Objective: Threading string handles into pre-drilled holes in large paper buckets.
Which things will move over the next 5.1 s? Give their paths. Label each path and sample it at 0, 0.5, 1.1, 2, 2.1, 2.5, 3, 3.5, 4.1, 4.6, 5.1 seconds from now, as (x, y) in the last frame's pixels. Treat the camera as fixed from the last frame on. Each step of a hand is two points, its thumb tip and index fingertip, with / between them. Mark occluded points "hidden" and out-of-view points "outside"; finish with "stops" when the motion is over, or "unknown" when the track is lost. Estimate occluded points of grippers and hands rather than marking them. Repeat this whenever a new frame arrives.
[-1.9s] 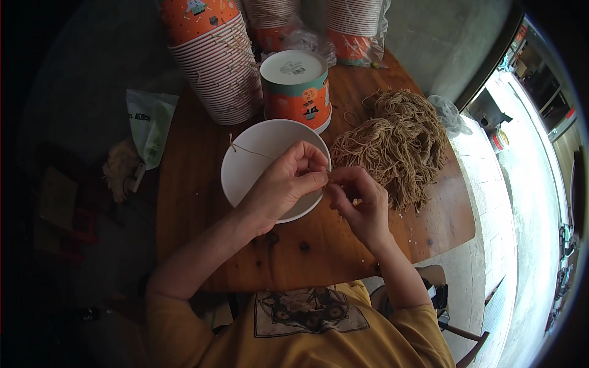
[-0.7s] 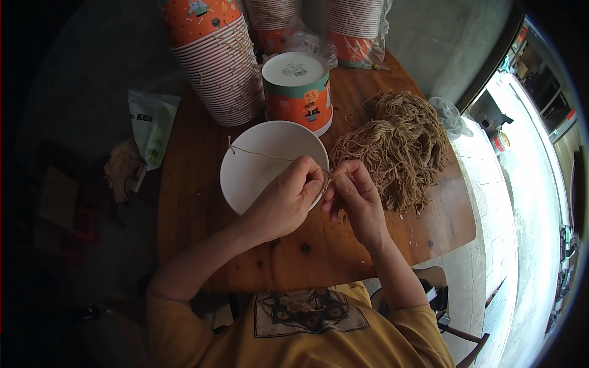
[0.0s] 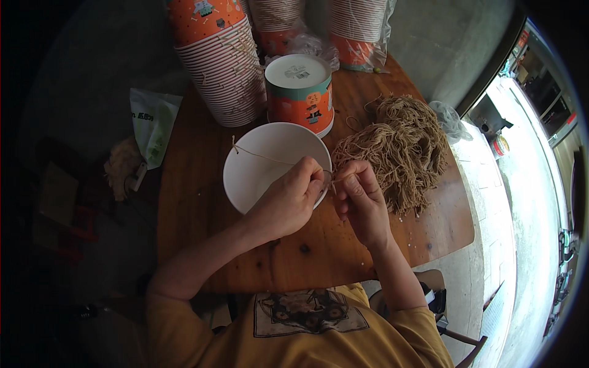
orange paper bucket with string handle: (271, 166) (279, 169) (253, 173) (107, 190) (87, 129) outside outside (180, 9) (192, 4) stops
orange paper bucket with teal base: (299, 93) (299, 93) (299, 93) (299, 93) (299, 93) (299, 93) (299, 93) (299, 93) (298, 92) (343, 60) (336, 112)
short stack of orange paper buckets: (303, 113) (303, 113) (303, 113) (303, 113) (303, 113) (303, 113) (303, 113) (303, 113) (296, 114) (304, 111) (294, 68)
piece of twine: (331, 179) (330, 171) (309, 155) hidden hidden hidden hidden hidden hidden hidden hidden
left hand: (319, 181)/(317, 180) (314, 217)/(302, 212) (286, 214)/(276, 205) (180, 60)/(196, 51) (171, 4)/(190, 1) unknown
right hand: (350, 176)/(342, 176) (371, 166)/(364, 160) (337, 193)/(337, 181) (277, 224)/(257, 101) (230, 169)/(228, 22) outside outside (237, 21)/(248, 7) (304, 85)/(303, 58) (374, 51)/(375, 30) (402, 103)/(386, 66)

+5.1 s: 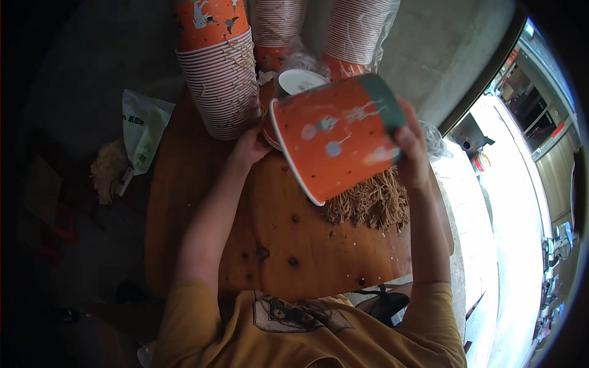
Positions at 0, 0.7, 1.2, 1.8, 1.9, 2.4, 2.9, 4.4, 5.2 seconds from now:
orange paper bucket with teal base: (337, 138) (290, 153) (295, 148) stops
short stack of orange paper buckets: (294, 88) (322, 55) (325, 32) (375, 42) (373, 48) (324, 103) (323, 98) stops
orange paper bucket with teal base: hidden hidden hidden (267, 50) (252, 43) (175, 133) (203, 150) (197, 142) (197, 142)
orange paper bucket with teal base: hidden hidden hidden hidden hidden (336, 80) (348, 53) (230, 208) (236, 206)
left hand: (269, 121)/(279, 118) (272, 56)/(281, 52) (283, 40)/(289, 37) (209, 58)/(219, 53) (189, 66)/(200, 58) (129, 154)/(133, 144) (200, 169)/(201, 166) (227, 253)/(236, 243) (206, 239)/(208, 234)
right hand: (395, 134)/(383, 98) (288, 151)/(289, 125) (382, 48)/(387, 35) (428, 53)/(408, 45) (416, 53)/(407, 47) (336, 72)/(347, 51) (420, 48)/(394, 36) (351, 167)/(350, 159) (279, 258)/(275, 256)

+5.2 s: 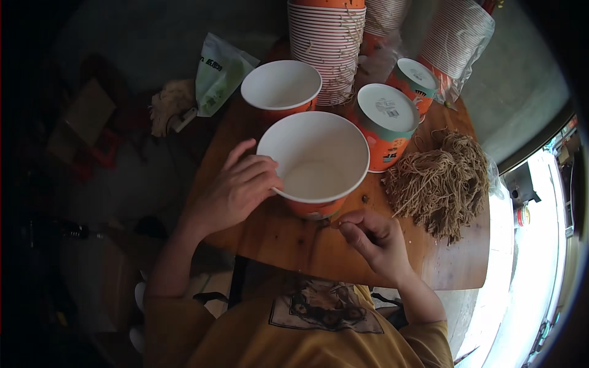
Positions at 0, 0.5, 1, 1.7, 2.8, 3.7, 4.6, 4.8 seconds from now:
orange paper bucket with teal base: (313, 163) (305, 163) (324, 165) (324, 165) (312, 168) (323, 174) (331, 173) (335, 173)
piece of twine: (331, 224) (337, 195) (361, 236) (352, 227) (338, 194) (372, 205) (390, 185) (390, 187)
left hand: (267, 189)/(273, 184) (314, 216)/(322, 185) (354, 244)/(371, 218) (341, 230)/(340, 216) (313, 208)/(340, 176) (365, 195)/(368, 191) (379, 196)/(381, 199) (380, 196)/(381, 198)
right hand: (343, 229)/(338, 227) (345, 198)/(339, 194) (366, 232)/(361, 190) (358, 232)/(354, 231) (345, 199)/(352, 201) (383, 211)/(385, 200) (379, 209)/(390, 202) (379, 212)/(389, 210)

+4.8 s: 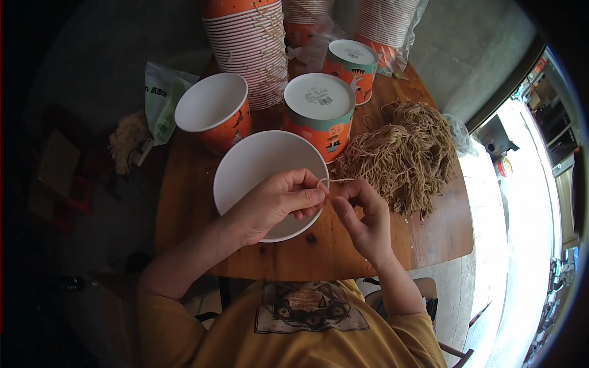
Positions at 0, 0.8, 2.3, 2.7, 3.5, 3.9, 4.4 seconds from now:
piece of twine: (333, 180) (326, 202) stops
left hand: (322, 193)/(325, 194) (318, 205)/(318, 193) (311, 201)/(327, 179) (313, 208)/(317, 195) (311, 207)/(312, 197) (312, 200)/(311, 195) (313, 206)/(322, 197)

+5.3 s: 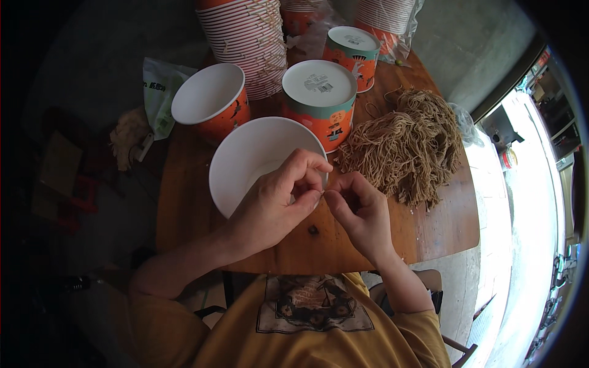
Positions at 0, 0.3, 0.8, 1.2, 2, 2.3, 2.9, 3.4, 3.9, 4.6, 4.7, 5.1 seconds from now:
piece of twine: (323, 191) (324, 190) (323, 188) (326, 191) (324, 188) (323, 188) (322, 202) (324, 197) (326, 198) (330, 198) (330, 199) (333, 204)
right hand: (328, 197)/(334, 195) (327, 194)/(334, 191) (331, 197)/(330, 187) (330, 197)/(331, 188) (326, 195)/(333, 186) (333, 196)/(330, 188) (327, 213)/(330, 206) (329, 201)/(335, 192) (334, 207)/(336, 194) (339, 204)/(340, 197) stops

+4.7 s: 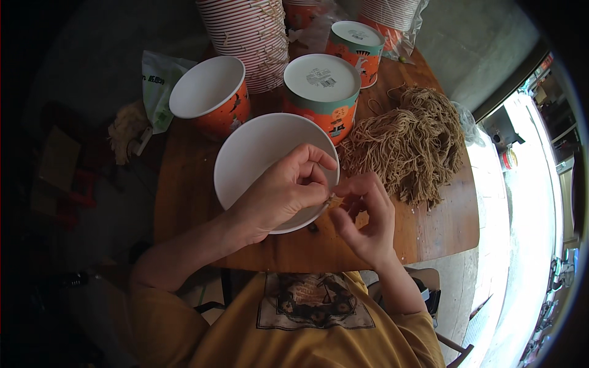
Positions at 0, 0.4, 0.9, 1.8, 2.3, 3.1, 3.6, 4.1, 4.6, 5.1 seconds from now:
orange paper bucket with teal base: (273, 169) (275, 171) (276, 170) (282, 166) (282, 165) (292, 174) (279, 158) (255, 175) (245, 165) (240, 171)
piece of twine: (331, 197) (334, 203) (335, 197) (350, 204) (326, 206) (315, 224) (306, 238) (279, 175) (307, 150) (262, 159)
left hand: (328, 191)/(333, 168) (328, 192)/(332, 172) (329, 200)/(335, 178) (323, 219)/(321, 203) (312, 219)/(305, 209) (321, 233)/(350, 207) (276, 212)/(288, 198) (203, 163)/(209, 169) (267, 205)/(279, 175) (229, 191)/(240, 161)
right hand: (339, 203)/(340, 194) (341, 206)/(343, 196) (346, 196)/(343, 192) (374, 179)/(366, 176) (336, 218)/(340, 199) (335, 241)/(343, 239) (331, 261)/(343, 258) (405, 190)/(380, 188) (334, 155)/(321, 153) (288, 194)/(283, 188)

